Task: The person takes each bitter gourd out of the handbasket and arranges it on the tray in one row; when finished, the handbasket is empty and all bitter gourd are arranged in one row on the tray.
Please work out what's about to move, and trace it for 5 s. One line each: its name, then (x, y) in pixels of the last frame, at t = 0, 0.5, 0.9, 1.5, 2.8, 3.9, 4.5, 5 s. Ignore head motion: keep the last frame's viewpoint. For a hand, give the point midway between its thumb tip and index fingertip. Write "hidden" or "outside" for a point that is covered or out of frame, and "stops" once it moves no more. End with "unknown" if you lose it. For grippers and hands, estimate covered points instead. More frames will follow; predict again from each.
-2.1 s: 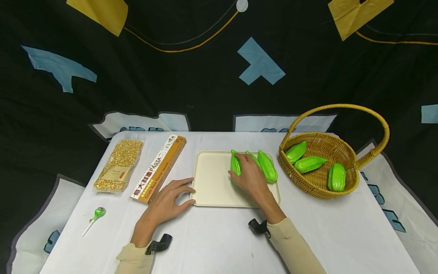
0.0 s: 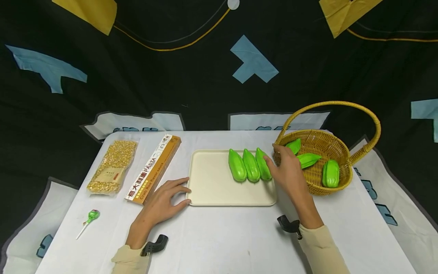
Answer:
green bitter gourd: (307, 160) (307, 160) (307, 160) (304, 160) (304, 162) (312, 157) (308, 158) (295, 162)
right hand: (264, 151) (281, 151) (291, 153) (300, 155) (299, 155) (306, 149) (301, 152) (289, 157)

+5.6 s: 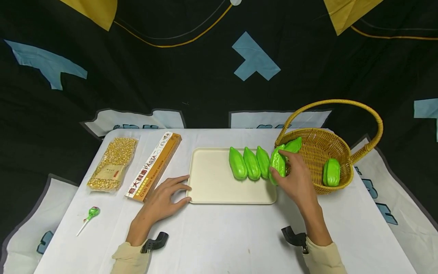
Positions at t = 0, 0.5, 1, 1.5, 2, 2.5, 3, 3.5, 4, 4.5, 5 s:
green bitter gourd: (277, 164) (259, 167) (241, 169) (225, 169) (219, 167) stops
right hand: (270, 161) (251, 164) (232, 166) (216, 167) (211, 164) (209, 160) (209, 160) (216, 158) (233, 153) (249, 151) (260, 149)

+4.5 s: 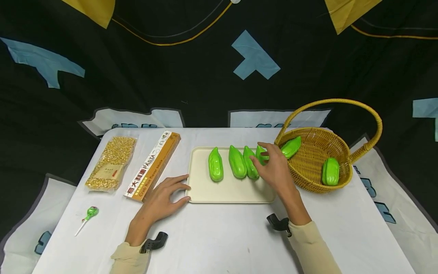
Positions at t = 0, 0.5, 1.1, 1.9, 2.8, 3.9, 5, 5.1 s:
green bitter gourd: (291, 147) (291, 147) (291, 147) (290, 147) (291, 147) (295, 147) (285, 151) (281, 152)
right hand: (249, 150) (260, 149) (275, 145) (287, 140) (288, 144) (292, 142) (283, 148) (278, 149)

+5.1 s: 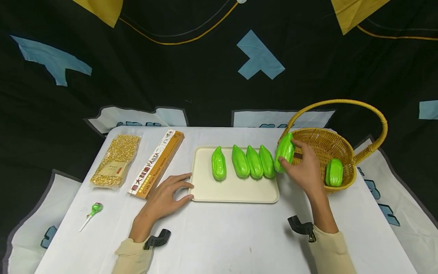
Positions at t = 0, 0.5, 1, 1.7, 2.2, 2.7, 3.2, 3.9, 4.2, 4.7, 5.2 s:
green bitter gourd: (285, 152) (261, 156) (239, 159) (211, 163) (199, 162) (198, 156) (208, 158) (211, 160) stops
right hand: (281, 149) (257, 154) (234, 158) (205, 161) (193, 160) (193, 154) (201, 155) (203, 158) (206, 157) (215, 154) (239, 148)

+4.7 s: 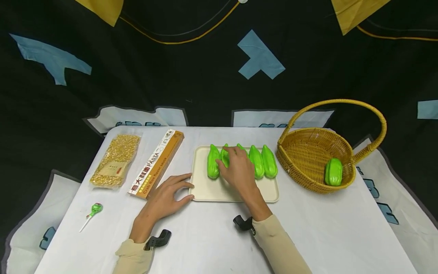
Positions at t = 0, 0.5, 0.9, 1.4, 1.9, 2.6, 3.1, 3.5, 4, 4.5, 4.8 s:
green bitter gourd: (333, 172) (333, 172) (333, 172) (333, 172) (333, 172) (331, 169) (329, 168) (328, 164) (323, 166) (323, 160) (322, 157)
right hand: (216, 153) (239, 148) (259, 145) (280, 145) (296, 150) (313, 156) (318, 160) (320, 159) (317, 162) (318, 155) (316, 152)

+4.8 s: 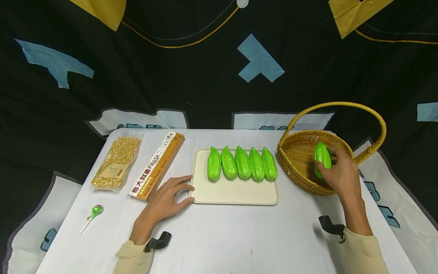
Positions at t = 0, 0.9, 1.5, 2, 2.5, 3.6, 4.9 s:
green bitter gourd: (322, 159) (305, 160) (269, 162) (243, 163) (221, 165) (196, 160) (199, 169)
right hand: (316, 154) (300, 156) (265, 158) (238, 159) (215, 159) (191, 157) (197, 153)

